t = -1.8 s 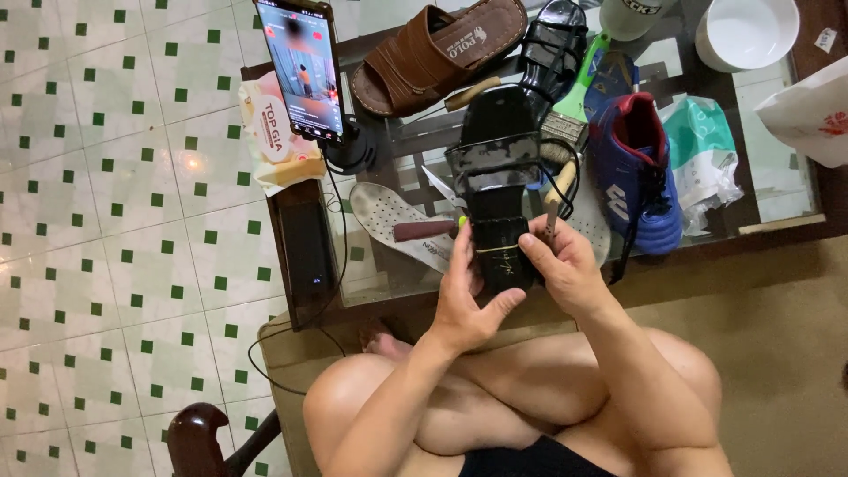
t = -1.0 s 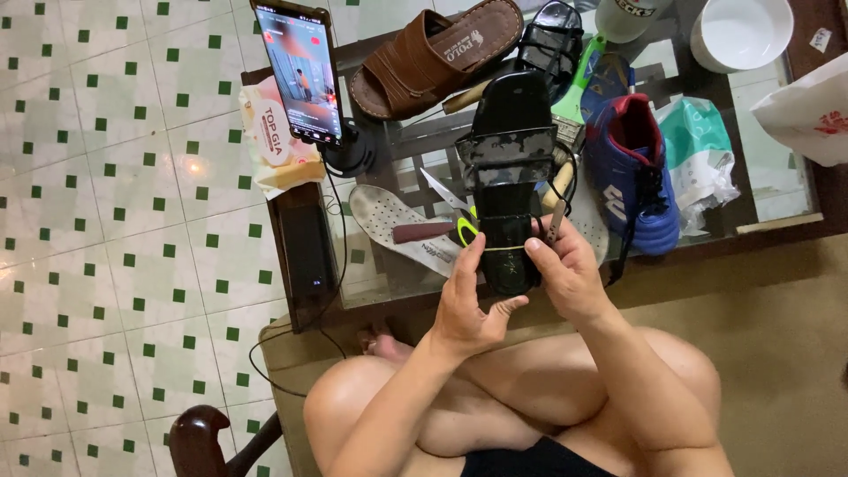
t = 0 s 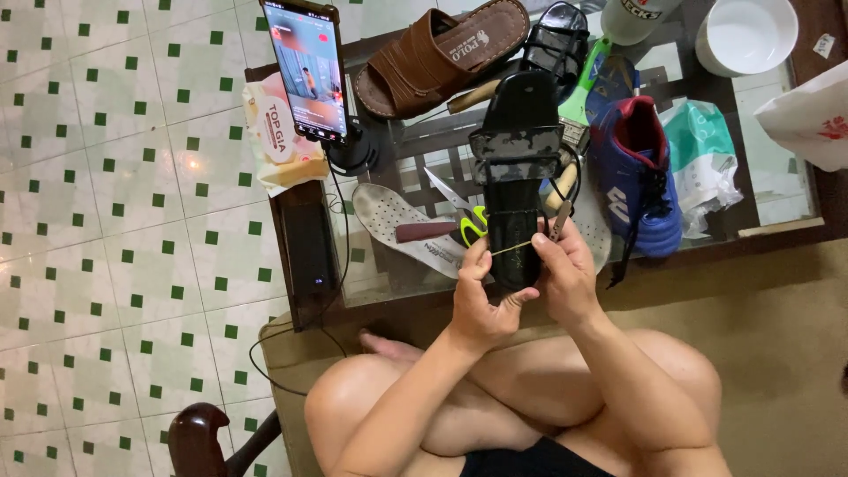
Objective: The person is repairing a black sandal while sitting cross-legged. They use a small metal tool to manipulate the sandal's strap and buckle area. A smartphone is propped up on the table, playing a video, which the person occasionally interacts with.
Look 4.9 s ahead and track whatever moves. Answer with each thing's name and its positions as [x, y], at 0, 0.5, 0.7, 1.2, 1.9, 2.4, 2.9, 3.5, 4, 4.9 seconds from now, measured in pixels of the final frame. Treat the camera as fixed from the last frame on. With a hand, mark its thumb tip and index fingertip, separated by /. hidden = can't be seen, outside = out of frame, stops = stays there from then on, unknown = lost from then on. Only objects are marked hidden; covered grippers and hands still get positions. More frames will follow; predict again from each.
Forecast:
black sandal with clear straps: [515, 180] [470, 200] [467, 201] [459, 202] [436, 190] [433, 189] [436, 189] [440, 186] [433, 185] [479, 193]
metal tweezers: [560, 220] [507, 245] [515, 244] [504, 257] [511, 275] [513, 281] [502, 284] hidden hidden [523, 249]
left hand: [540, 290]/[492, 252] [469, 244]/[481, 242] [486, 257]/[485, 253] [461, 277]/[467, 253] [472, 252]/[460, 226] [473, 259]/[454, 233] [491, 258]/[461, 231] [494, 260]/[462, 231] [488, 259]/[455, 230] [514, 280]/[475, 236]
right hand: [542, 234]/[536, 230] [496, 261]/[502, 269] [501, 252]/[498, 261] [487, 265]/[497, 276] [494, 276]/[487, 265] [492, 276]/[485, 275] [498, 284]/[494, 275] [573, 260]/[543, 230] [532, 219]/[536, 219] [505, 262]/[498, 265]

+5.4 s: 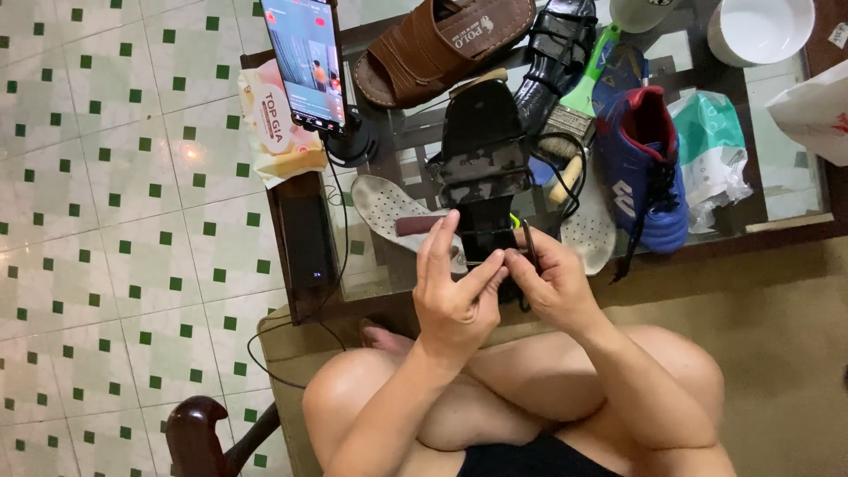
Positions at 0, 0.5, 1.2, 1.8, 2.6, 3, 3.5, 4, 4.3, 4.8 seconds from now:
black sandal with clear straps: [484, 188] [478, 194] [473, 196] [486, 191] [463, 187] [461, 184] [457, 184] [458, 185] [462, 182] [451, 181]
metal tweezers: [529, 241] [521, 249] [524, 249] [530, 236] [524, 264] [529, 267] [540, 261] [526, 279] [520, 292] [519, 288]
left hand: [504, 257]/[503, 251] [496, 248]/[484, 257] [511, 279]/[483, 278] [512, 286]/[491, 279] [498, 268]/[477, 275] [497, 269]/[480, 276] [508, 268]/[483, 273] stops
right hand: [512, 255]/[497, 252] [504, 259]/[496, 257] [501, 259]/[492, 257] [511, 255]/[501, 254] [501, 260]/[505, 260] [509, 263]/[506, 259] [509, 269]/[506, 262] [521, 282]/[512, 276] stops

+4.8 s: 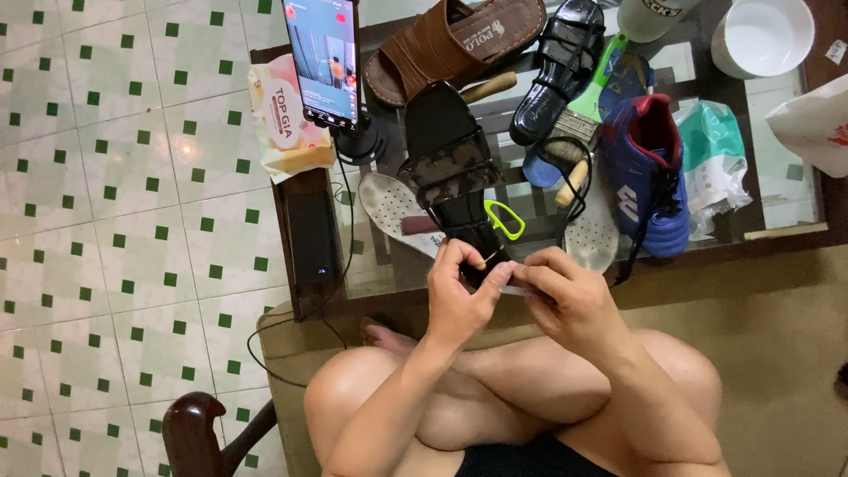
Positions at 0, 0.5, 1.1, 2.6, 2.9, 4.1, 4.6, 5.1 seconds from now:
black sandal with clear straps: [456, 182] [451, 183] [465, 183] [460, 183] [456, 183] [524, 204] [519, 208] [537, 213]
metal tweezers: [522, 290] [526, 305] [611, 288] [551, 310] [552, 308] [531, 319] [534, 314] [531, 327]
left hand: [512, 267]/[481, 272] [501, 260]/[479, 270] [500, 278]/[483, 275] [508, 285]/[482, 287] [491, 276]/[472, 286] [514, 284]/[500, 292] [513, 274]/[496, 290] [514, 290]/[498, 296]
right hand: [525, 285]/[517, 278] [529, 294]/[510, 277] [591, 297]/[582, 279] [537, 324]/[530, 306] [547, 323]/[530, 304] [535, 286]/[526, 290] [527, 278]/[523, 282] [536, 291]/[525, 290]

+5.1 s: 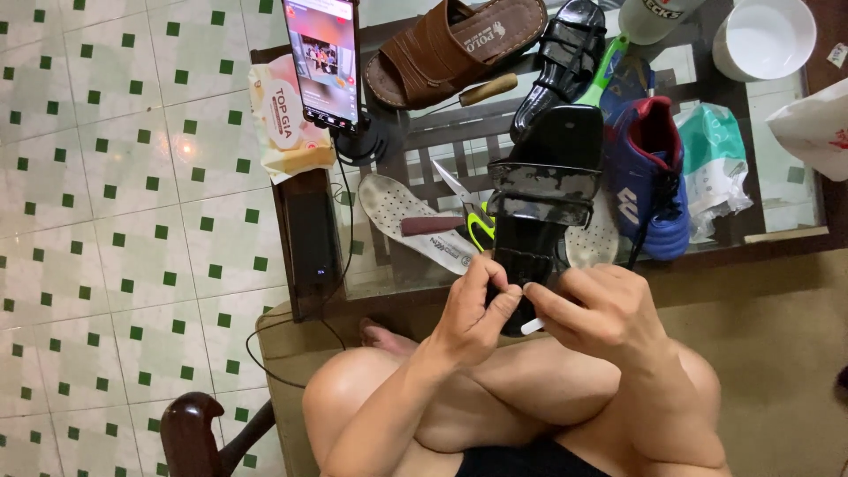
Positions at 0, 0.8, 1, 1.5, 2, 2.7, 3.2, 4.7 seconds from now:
black sandal with clear straps: [541, 212] [516, 199] [497, 190] [471, 188] [468, 181] [489, 190] [481, 190] [484, 199]
metal tweezers: [534, 325] [564, 307] [634, 388] [644, 388] [654, 388] [583, 291] [576, 297] [588, 278]
left hand: [517, 288]/[501, 294] [505, 283]/[496, 280] [491, 277]/[483, 274] [476, 261]/[469, 260] [477, 261]/[460, 251] [485, 272]/[476, 255] [484, 269]/[475, 257] [485, 270]/[491, 273]
right hand: [539, 289]/[528, 288] [555, 279]/[539, 266] [569, 368]/[561, 367] outside/[470, 465] [654, 396]/[567, 347] [558, 296]/[547, 267] [563, 301]/[539, 281] [590, 269]/[551, 260]

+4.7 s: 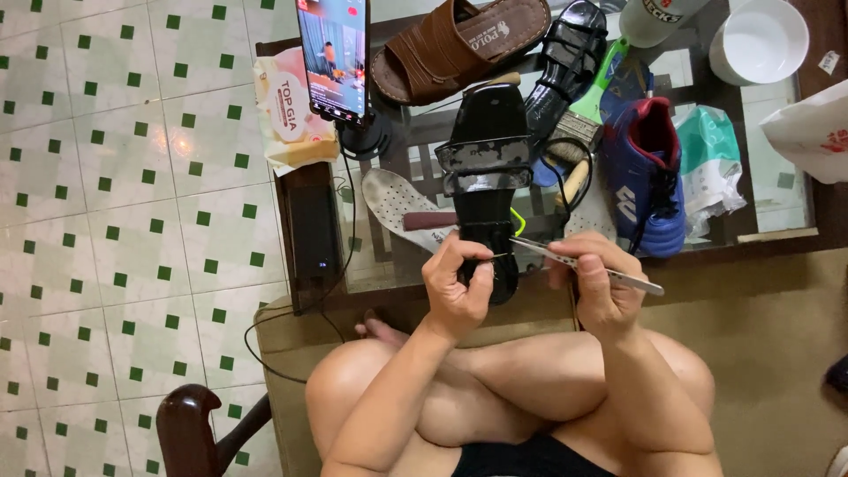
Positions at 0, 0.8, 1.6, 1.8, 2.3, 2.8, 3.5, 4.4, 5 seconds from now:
black sandal with clear straps: [486, 188] [480, 187] [516, 200] [496, 192] [472, 184] [472, 185] [497, 192] [487, 189] [486, 190]
metal tweezers: [586, 265] [563, 281] [598, 265] [585, 267] [571, 273] [560, 281] [573, 278] stops
left hand: [486, 257]/[492, 260] [483, 260]/[479, 265] [507, 270]/[503, 275] [493, 264]/[488, 270] [474, 255]/[470, 263] [475, 255]/[471, 263] [496, 263]/[489, 271] [486, 259]/[479, 267] [487, 259]/[481, 267]
right hand: [587, 255]/[550, 248] [564, 278]/[525, 265] [616, 263]/[570, 247] [589, 261]/[545, 252] [571, 281]/[539, 263] [557, 292]/[527, 270] [586, 283]/[544, 266] [572, 282]/[537, 267] [570, 278]/[539, 270]

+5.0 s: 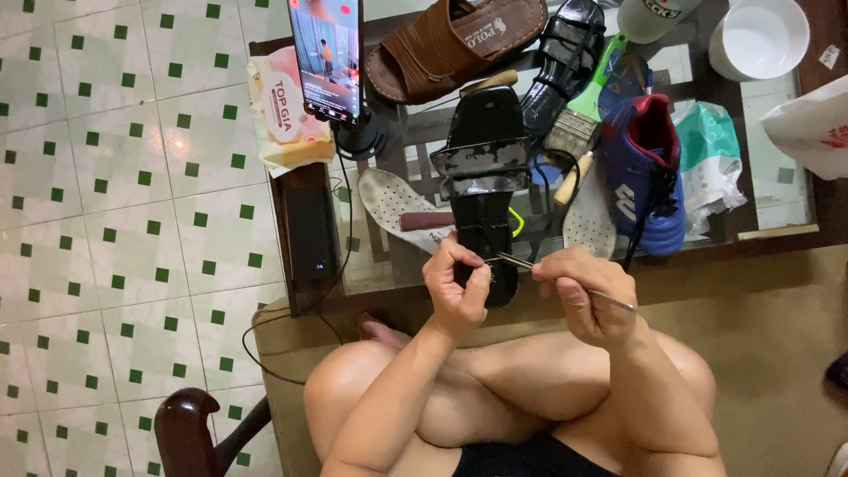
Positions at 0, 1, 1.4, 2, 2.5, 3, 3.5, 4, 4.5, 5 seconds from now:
black sandal with clear straps: [482, 191] [504, 198] [502, 195] [507, 197] [543, 219] [496, 195] [496, 193] [495, 195] [498, 194] [505, 200]
metal tweezers: [566, 282] [583, 277] [575, 272] [575, 271] [703, 247] [681, 262] [600, 288] [561, 298] [560, 303] [561, 278]
left hand: [484, 261]/[477, 269] [497, 264]/[487, 261] [492, 263]/[481, 261] [492, 267]/[486, 268] [508, 279]/[505, 281] [470, 260]/[466, 257] [477, 266]/[473, 268] [480, 260]/[474, 266] stops
right hand: [567, 281]/[536, 272] [593, 284]/[551, 270] [596, 275]/[541, 260] [589, 271]/[550, 263] [734, 279]/[715, 235] [686, 275]/[659, 245] [581, 311]/[570, 280] [553, 324]/[533, 291] [548, 321]/[539, 300] [562, 259]/[540, 250]

